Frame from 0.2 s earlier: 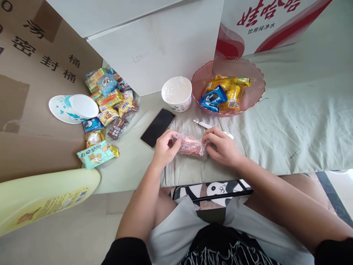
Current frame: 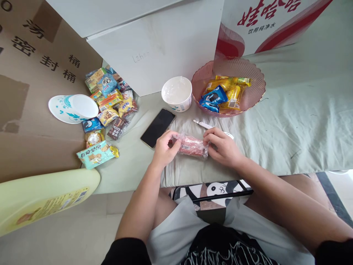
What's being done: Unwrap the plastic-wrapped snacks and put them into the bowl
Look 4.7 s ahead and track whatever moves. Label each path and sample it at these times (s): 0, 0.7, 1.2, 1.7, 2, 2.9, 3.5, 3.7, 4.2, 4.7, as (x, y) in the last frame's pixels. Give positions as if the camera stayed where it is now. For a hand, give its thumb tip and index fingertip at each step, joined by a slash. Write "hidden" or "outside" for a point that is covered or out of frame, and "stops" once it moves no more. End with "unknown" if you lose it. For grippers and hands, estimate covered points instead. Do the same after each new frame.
pink snack packets: (191, 146) (193, 147) (192, 146) (195, 139) (185, 140) (191, 152) (223, 132) (222, 132) (214, 132) (211, 133)
clear plastic wrap: (190, 146) (192, 147) (187, 144) (185, 139) (188, 139) (181, 158) (177, 149) (179, 147) (179, 150) (168, 168)
left hand: (180, 140)/(180, 141) (183, 142)/(183, 140) (170, 133)/(170, 136) (156, 129)/(149, 134) (165, 137)/(158, 130) (159, 154)/(161, 165) (127, 145)/(135, 161) (142, 134)/(141, 148) (144, 127)/(144, 144) (119, 132)/(132, 149)
right hand: (210, 145)/(204, 147) (212, 146)/(209, 148) (216, 148)/(217, 149) (219, 133)/(218, 135) (218, 131)/(216, 130) (198, 146)/(189, 144) (204, 149)/(202, 135) (195, 168)/(196, 168) (212, 151)/(207, 132) (214, 142)/(204, 134)

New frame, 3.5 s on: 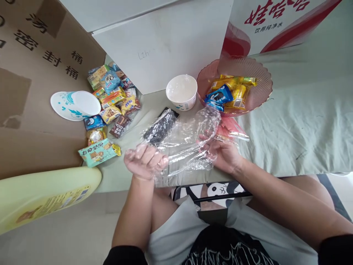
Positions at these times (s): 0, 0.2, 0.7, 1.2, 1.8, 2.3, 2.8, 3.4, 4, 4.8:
pink snack packets: (229, 131) (228, 131) (218, 131) (216, 132) (248, 88) stops
clear plastic wrap: (182, 147) (184, 145) (183, 148) (172, 167) (192, 173) (192, 174) (209, 141) (203, 133) (206, 135) (205, 131)
left hand: (132, 143)/(139, 159) (147, 131)/(145, 146) (148, 125)/(148, 142) (123, 130)/(136, 147) (151, 144)/(149, 152) (171, 139)/(165, 151) (190, 136)/(186, 128) (165, 127)/(154, 120) (172, 130)/(164, 121) (174, 129)/(172, 128)
right hand: (208, 148)/(206, 134) (200, 167)/(201, 167) (216, 151)/(212, 131) (219, 141)/(208, 133) (232, 122)/(238, 95) (203, 157)/(206, 156) (236, 120)/(240, 118) (237, 128)/(241, 108) (245, 123)/(239, 123) (240, 125)/(237, 120)

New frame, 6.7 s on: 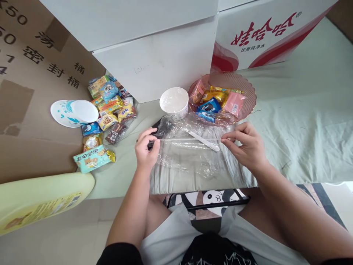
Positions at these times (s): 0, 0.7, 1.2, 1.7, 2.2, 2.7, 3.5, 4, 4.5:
clear plastic wrap: (190, 146) (188, 160) (188, 176) (200, 138) (189, 149) (186, 155) (189, 154) (189, 156) (190, 157)
left hand: (159, 139)/(158, 143) (156, 135)/(152, 141) (177, 147)/(170, 151) (169, 141)/(177, 132) (181, 145)/(168, 131) (191, 152)/(185, 142) (186, 148)/(176, 141) (187, 149)/(181, 146) (188, 152)/(183, 149)
right hand: (221, 138)/(221, 141) (217, 148)/(214, 146) (194, 175)/(197, 175) (211, 144)/(212, 148) (208, 146)/(211, 131) (200, 162)/(196, 157) (203, 153)/(199, 141) (201, 157)/(196, 151) (201, 157)/(196, 153)

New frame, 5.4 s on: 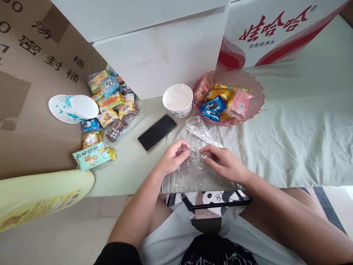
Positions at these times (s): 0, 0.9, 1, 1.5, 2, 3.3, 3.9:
clear plastic wrap: (193, 158) (194, 153) (196, 153) (196, 151) (199, 166) (195, 158) (194, 156)
left hand: (193, 151)/(188, 150) (185, 149)/(180, 139) (189, 152)/(186, 142) (185, 152)/(183, 154) (189, 154)/(187, 144) (190, 147)/(187, 142) (184, 146)/(185, 148)
right hand: (205, 158)/(200, 155) (210, 147)/(201, 144) (210, 146)/(202, 142) (210, 159)/(207, 149) (209, 150)/(211, 156) (202, 156)/(205, 159) (207, 152)/(206, 151)

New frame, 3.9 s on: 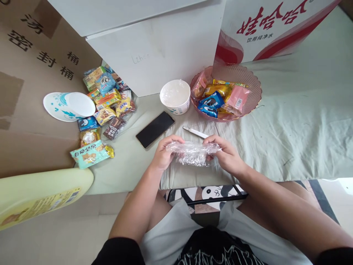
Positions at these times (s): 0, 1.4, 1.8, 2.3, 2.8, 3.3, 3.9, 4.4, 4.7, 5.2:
clear plastic wrap: (192, 152) (197, 154) (163, 136) (165, 94) (171, 94) (175, 95) stops
yellow and brown snack packets: (124, 107) (124, 107) (124, 107) (124, 107) (125, 109) (126, 110) (143, 127) (183, 135) (176, 132) (189, 142)
clear plastic wrap: (125, 108) (125, 108) (125, 108) (125, 108) (127, 112) (128, 115) (143, 127) (184, 135) (177, 132) (190, 143)
white utility knife: (199, 134) (199, 134) (201, 133) (212, 133) (215, 133) (201, 137) (206, 139) (202, 141) (201, 137) (207, 140)
left hand: (182, 142)/(182, 144) (199, 155)/(201, 145) (161, 135)/(159, 135) (167, 96)/(164, 96) unknown
right hand: (204, 148)/(204, 147) (199, 158)/(208, 162) (206, 147)/(205, 149) (214, 140)/(214, 144) (220, 136)/(218, 141) (208, 142)/(208, 144) (216, 142)/(209, 139) (215, 142)/(206, 143) (214, 138)/(207, 136) (210, 141)/(205, 136)

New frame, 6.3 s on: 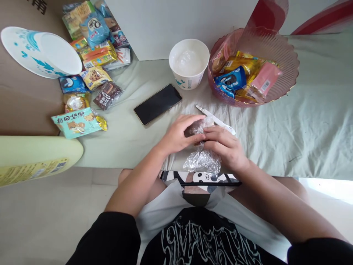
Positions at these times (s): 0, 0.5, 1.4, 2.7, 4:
yellow and brown snack packets: (199, 131) (199, 126) (211, 131) (191, 142) (303, 35)
clear plastic wrap: (202, 147) (198, 127) (210, 129) (182, 145) (167, 136)
left hand: (207, 137)/(208, 121) (166, 105)/(164, 110) (172, 110)/(168, 120) (142, 110)/(164, 127) (116, 94)/(141, 111)
right hand: (206, 145)/(200, 149) (215, 137)/(214, 141) (260, 122)/(253, 122) (186, 158)/(180, 139) (253, 105)/(273, 69)

